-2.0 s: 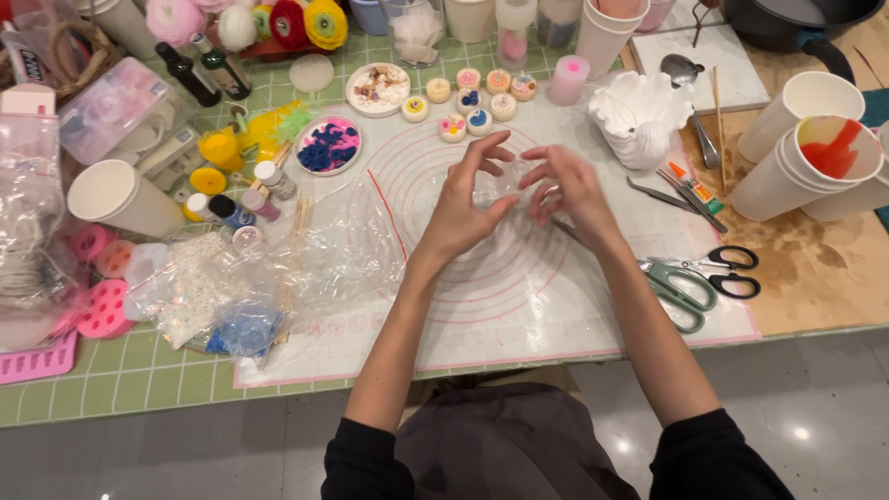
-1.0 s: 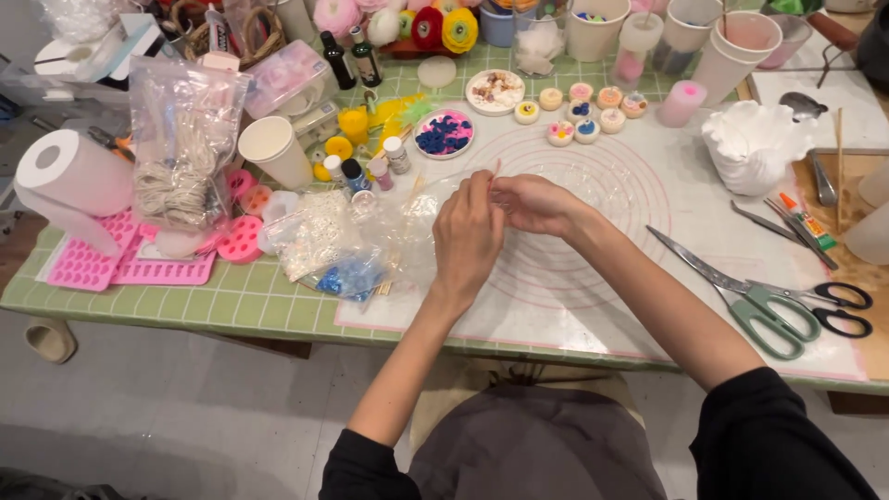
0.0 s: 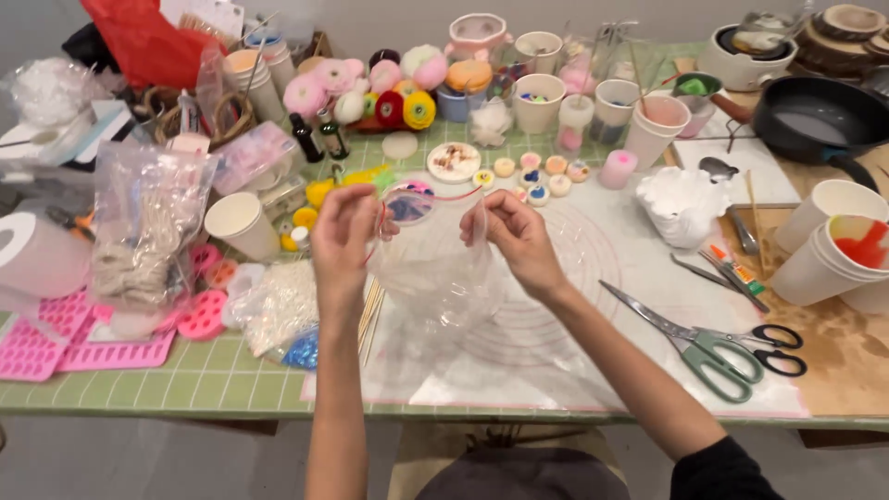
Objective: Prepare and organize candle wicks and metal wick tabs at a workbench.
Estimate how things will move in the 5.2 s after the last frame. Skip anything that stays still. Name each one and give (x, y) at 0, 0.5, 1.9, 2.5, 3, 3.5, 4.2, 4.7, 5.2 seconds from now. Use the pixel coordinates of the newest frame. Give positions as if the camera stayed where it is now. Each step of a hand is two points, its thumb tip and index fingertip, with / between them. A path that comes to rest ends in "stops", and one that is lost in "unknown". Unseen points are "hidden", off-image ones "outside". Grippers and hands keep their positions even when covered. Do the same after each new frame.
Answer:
empty clear zip bag with red seal: (438, 261) (442, 249) (439, 279) (430, 292) (417, 313) (419, 312) (390, 288) (173, 230) outside
left hand: (375, 207)/(373, 195) (377, 235)/(383, 231) (387, 244)/(383, 231) (397, 246)/(388, 244) (425, 252)/(418, 251) (424, 256)/(413, 253) (341, 321)/(327, 276) (161, 264)/(173, 271) outside
right hand: (482, 214)/(477, 219) (486, 211)/(482, 202) (461, 226)/(459, 220) (461, 233)/(463, 233) (456, 242)/(457, 240) (451, 244)/(453, 242) (456, 201)/(452, 206) (420, 199)/(409, 167) (435, 232)/(425, 217)

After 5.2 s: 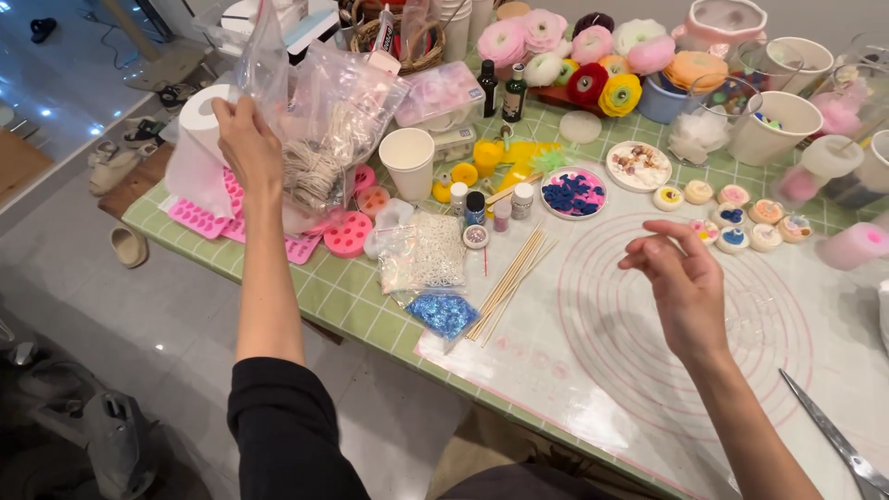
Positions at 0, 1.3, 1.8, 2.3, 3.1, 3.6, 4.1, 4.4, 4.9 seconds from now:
empty clear zip bag with red seal: (261, 97) (328, 196) stops
large zip bag of wick supplies: (333, 132) (345, 117) (311, 107) (473, 187) (561, 329) (556, 329) (559, 336) (570, 354) (564, 356)
bundle of white wick string: hidden hidden hidden hidden (602, 355) (603, 367) (605, 379) (606, 386) (598, 380)
left hand: (252, 112)/(253, 109) (366, 183)/(324, 150) (306, 159)/(307, 163) (425, 237)/(426, 243) (579, 374)/(573, 365) (699, 391)/(696, 347) (646, 360)/(652, 333) (604, 314)/(607, 301) (534, 296)/(535, 290)
right hand: (654, 248)/(646, 226) (670, 276)/(660, 262) (704, 305)/(691, 293) (650, 355)/(622, 349) (683, 371)/(657, 366) (672, 402)/(672, 396) (673, 398)/(692, 395) (662, 410)/(666, 397) (647, 398)/(641, 384)

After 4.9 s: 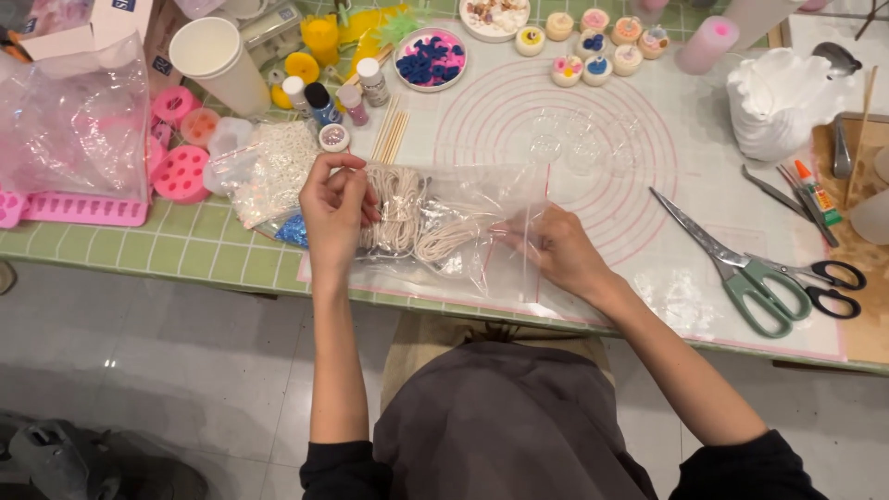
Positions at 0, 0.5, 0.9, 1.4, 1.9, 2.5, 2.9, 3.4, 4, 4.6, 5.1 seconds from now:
large zip bag of wick supplies: (442, 229) (438, 226) (441, 225) (430, 173) (430, 204) (415, 190) (409, 187) (404, 197) (390, 191) outside (31, 26)
bundle of white wick string: (451, 239) (449, 233) (447, 228) hidden hidden (449, 213) (444, 207) (449, 217) (439, 143) (541, 58) (512, 117)
small zip bag of metal wick tabs: hidden hidden hidden hidden (433, 227) (473, 166) (600, 193) (583, 235) (569, 190) (613, 195) (587, 217)
left hand: (362, 173)/(362, 166) (360, 177)/(359, 171) (408, 297)/(385, 195) (331, 158)/(337, 152) (365, 165)/(365, 177) (341, 172)/(349, 177) (321, 179)/(330, 185) (327, 185)/(335, 190) (296, 196)/(311, 203) outside (80, 90)/(80, 79)
right hand: (503, 241)/(496, 230) (493, 231)/(481, 193) (501, 210)/(485, 190) (512, 172)/(492, 135) (511, 175)/(495, 177) (540, 144)/(539, 142) (638, 73)/(621, 80) (492, 225)/(482, 209) (487, 132)/(492, 130) (592, 46)/(580, 61) (556, 104)/(549, 118)

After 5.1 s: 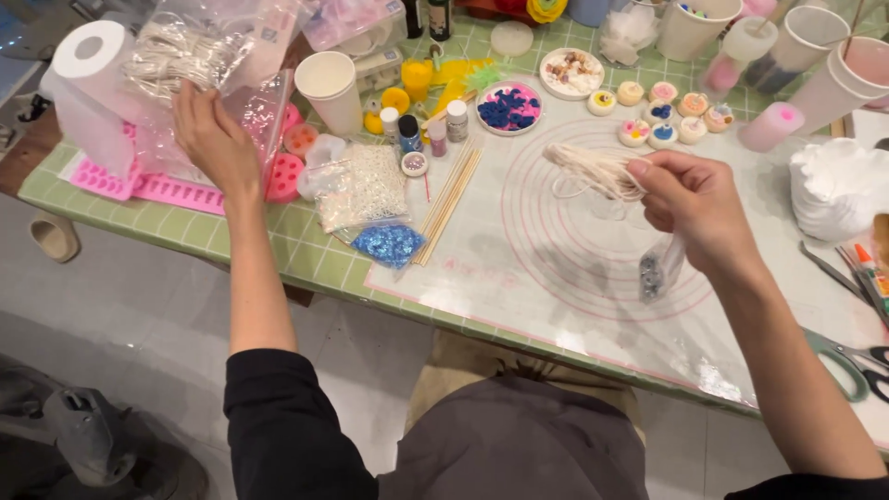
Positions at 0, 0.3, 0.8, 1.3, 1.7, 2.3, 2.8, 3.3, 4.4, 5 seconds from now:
large zip bag of wick supplies: (201, 49) outside stops
bundle of white wick string: (597, 171) (607, 169) (813, 95) (819, 129) (785, 149) (691, 144) (666, 141) (657, 142) (670, 149) (705, 180)
small zip bag of metal wick tabs: (657, 269) (643, 277) (697, 267) (637, 209) (563, 246) stops
large green-handled scissors: (827, 354) (827, 354) (827, 354) (827, 354) (827, 354) (827, 354) outside outside outside outside
left hand: (216, 102)/(217, 93) (343, 104)/(336, 89) (723, 252)/(730, 200) (686, 196)/(708, 147) (598, 232)/(621, 186) (698, 156)/(701, 161) (671, 149)/(672, 153) (664, 148)/(669, 150) (678, 156)/(682, 158) (708, 200)/(708, 200)
right hand: (641, 166)/(632, 177) (651, 174)/(638, 187) (838, 136)/(792, 135) (843, 163)/(813, 157) (793, 184)/(776, 181) (750, 281)/(777, 236) (809, 348)/(830, 307) (828, 336)/(863, 302) outside (789, 249)/(784, 237)

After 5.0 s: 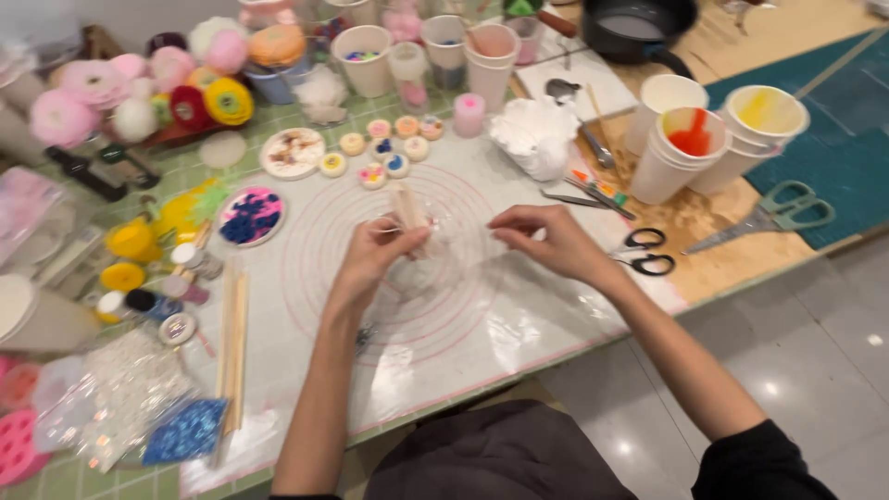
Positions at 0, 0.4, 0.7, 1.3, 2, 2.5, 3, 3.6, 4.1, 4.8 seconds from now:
bundle of white wick string: (410, 219) (380, 227) (389, 237) (411, 253) (417, 229) (413, 234) (421, 233) (424, 233) (420, 231) (418, 226)
left hand: (422, 235)/(426, 231) (395, 246)/(390, 228) (398, 260)/(396, 236) (366, 229)/(372, 227) (367, 229)/(381, 215) (356, 221)/(367, 221) (330, 213)/(350, 218) (332, 217)/(351, 222) (329, 218)/(352, 222) (390, 242)/(391, 227)
right hand: (503, 232)/(496, 224) (393, 233)/(382, 193) (401, 234)/(395, 190) (416, 233)/(402, 202) (433, 211)/(424, 185) (430, 215)/(421, 189) (436, 210)/(427, 186) (436, 213)/(426, 188) (434, 209)/(429, 186) (435, 209)/(432, 183)

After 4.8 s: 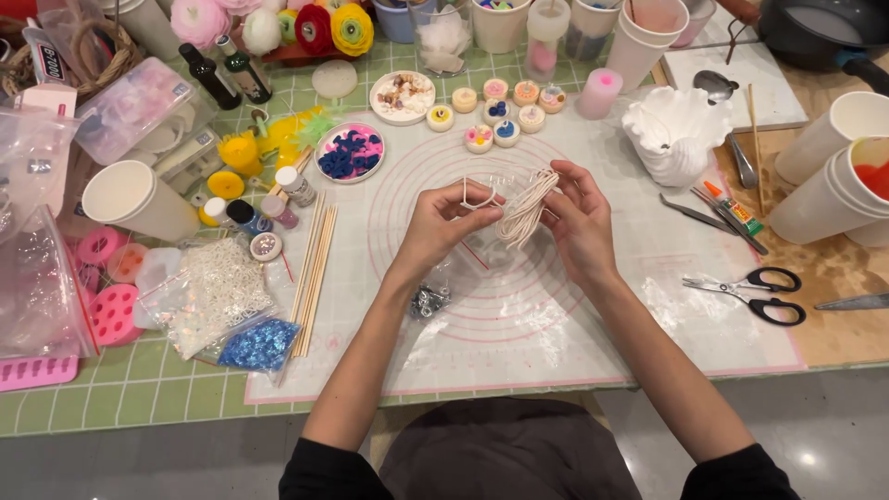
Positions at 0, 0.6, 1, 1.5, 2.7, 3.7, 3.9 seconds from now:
bundle of white wick string: (528, 207) (497, 205) (509, 183) (514, 185) (579, 143) (381, 263) (381, 281)
left hand: (496, 217)/(501, 202) (473, 193)/(488, 178) (478, 193)/(466, 160) (474, 186)/(470, 174) (500, 218)/(492, 223) (383, 261)/(375, 235) (364, 271)/(341, 242)
right hand: (550, 194)/(554, 164) (534, 198)/(517, 190) (546, 185)/(528, 189) (533, 201)/(529, 187) (591, 171)/(581, 158) (497, 248)/(488, 247) (481, 267)/(471, 264)

